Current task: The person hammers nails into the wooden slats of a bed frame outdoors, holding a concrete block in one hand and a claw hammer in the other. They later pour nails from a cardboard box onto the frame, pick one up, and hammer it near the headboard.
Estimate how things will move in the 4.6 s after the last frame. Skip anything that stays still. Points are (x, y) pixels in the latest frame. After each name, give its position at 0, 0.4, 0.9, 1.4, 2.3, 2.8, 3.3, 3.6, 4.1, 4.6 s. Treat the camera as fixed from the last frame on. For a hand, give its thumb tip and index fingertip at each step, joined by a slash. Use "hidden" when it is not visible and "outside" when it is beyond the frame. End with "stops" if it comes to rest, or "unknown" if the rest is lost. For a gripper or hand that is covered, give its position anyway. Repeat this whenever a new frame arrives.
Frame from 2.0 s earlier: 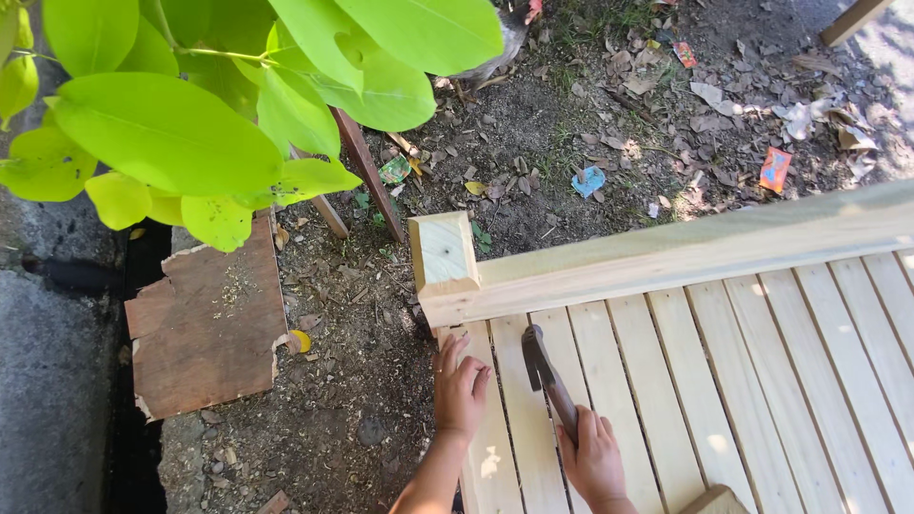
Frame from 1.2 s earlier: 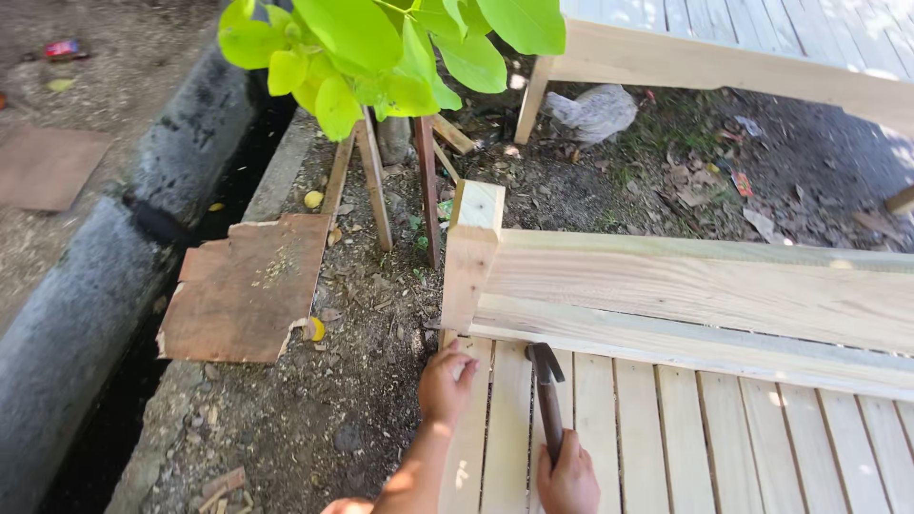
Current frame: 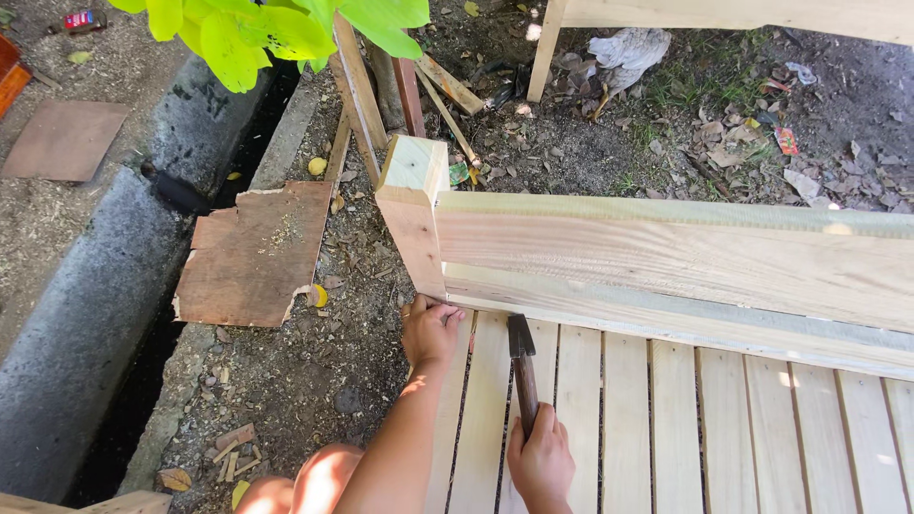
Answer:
claw hammer with dark wooden handle: (524, 377) (536, 373) (522, 365) (512, 353) (500, 339) (518, 336) (505, 336) (514, 349) (511, 337) (507, 329)
left hand: (462, 314)/(456, 314) (468, 316)/(464, 318) (478, 313)/(475, 313) (476, 314)/(469, 311) (443, 325)/(423, 310) stops
right hand: (519, 420)/(534, 415) (527, 417)/(547, 407) (518, 403)/(532, 418) (502, 382)/(517, 400) (495, 373)/(510, 373) (508, 372)/(518, 378) (500, 366)/(518, 373) (506, 383)/(526, 374) (510, 363)/(526, 368) (502, 353)/(519, 372)

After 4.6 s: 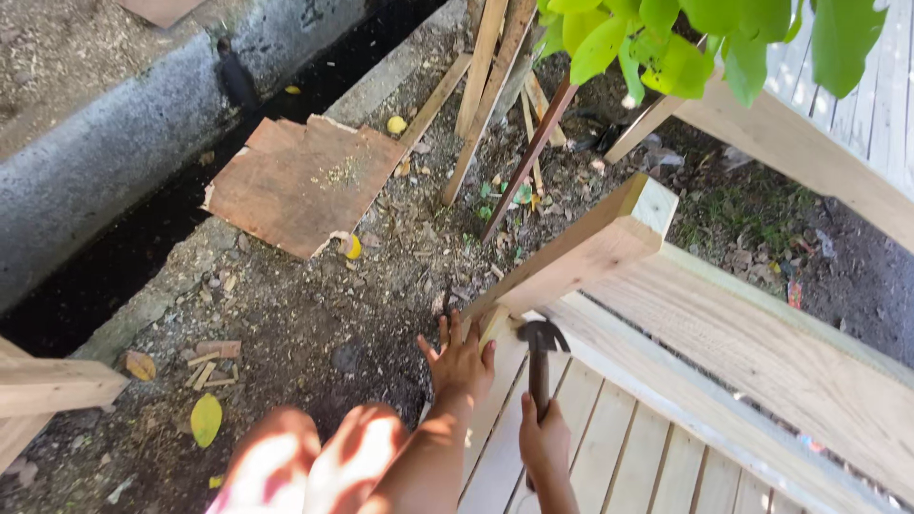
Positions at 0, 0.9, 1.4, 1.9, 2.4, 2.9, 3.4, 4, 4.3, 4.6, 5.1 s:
claw hammer with dark wooden handle: (538, 376) (537, 382) (526, 371) (570, 443) (552, 406) (550, 403) (574, 437) (614, 471) (603, 464) (666, 496) outside
left hand: (490, 346)/(473, 322) (489, 347)/(472, 327) (476, 349)/(463, 321) (492, 390)/(458, 336) (504, 418)/(454, 345) (498, 419)/(457, 343) (502, 419)/(517, 390) (524, 447)/(534, 426) (521, 446)/(534, 424) (517, 444)/(531, 422) (549, 502)/(588, 471)
right hand: (527, 396)/(533, 419) (526, 394)/(528, 417) (516, 389)/(520, 409) (560, 454)/(554, 485) (546, 408)/(546, 430) (541, 416)/(539, 439) (565, 451)/(565, 473) (599, 481)/(591, 500) (597, 469)/(579, 495) (654, 503)/outside outside

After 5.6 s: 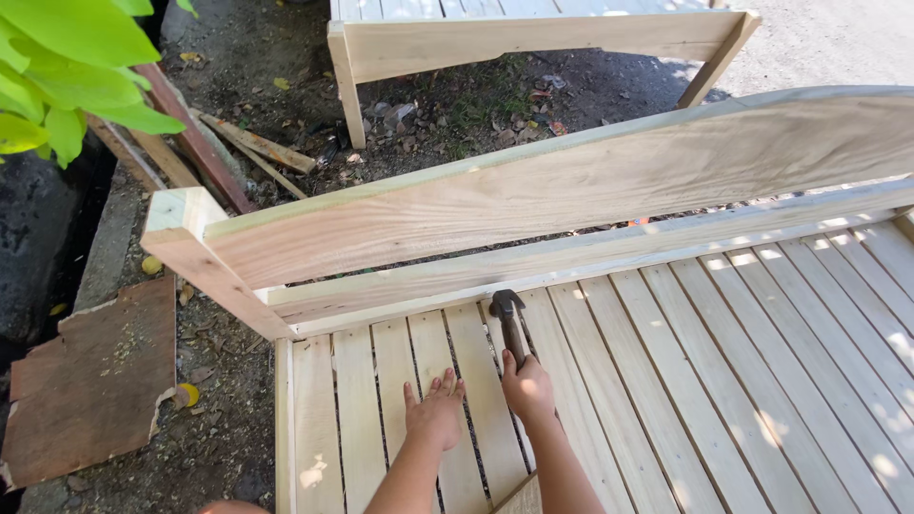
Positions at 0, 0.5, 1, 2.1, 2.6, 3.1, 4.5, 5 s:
claw hammer with dark wooden handle: (513, 341) (546, 341) (544, 332) (551, 318) (551, 317) (551, 313) (579, 315) (510, 330)
left hand: (436, 419)/(460, 380) (435, 414)/(455, 380) (431, 403)/(448, 372) (443, 303)/(456, 271) (444, 300)/(457, 268) (447, 302)/(460, 268) (451, 292)/(464, 269) (445, 293)/(462, 270)
right hand: (506, 347)/(517, 366) (536, 340)/(531, 367) (532, 329)/(525, 358) (543, 332)/(547, 357) (543, 325)/(549, 351) (546, 328)/(555, 351) (575, 316)/(569, 343) (508, 338)/(519, 359)

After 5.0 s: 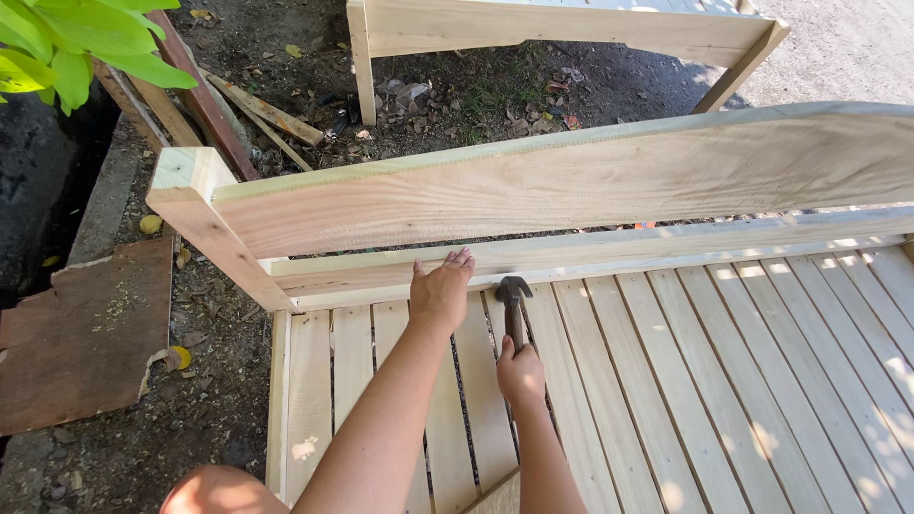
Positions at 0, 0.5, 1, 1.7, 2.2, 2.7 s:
claw hammer with dark wooden handle: (514, 324) (534, 368) (539, 440) (539, 506) (539, 506) hidden
left hand: (451, 282)/(470, 260) (414, 339)/(431, 297) (423, 375)/(443, 334) outside outside outside
right hand: (509, 331)/(518, 353) (529, 371)/(523, 393) (526, 448)/(550, 440) outside outside outside

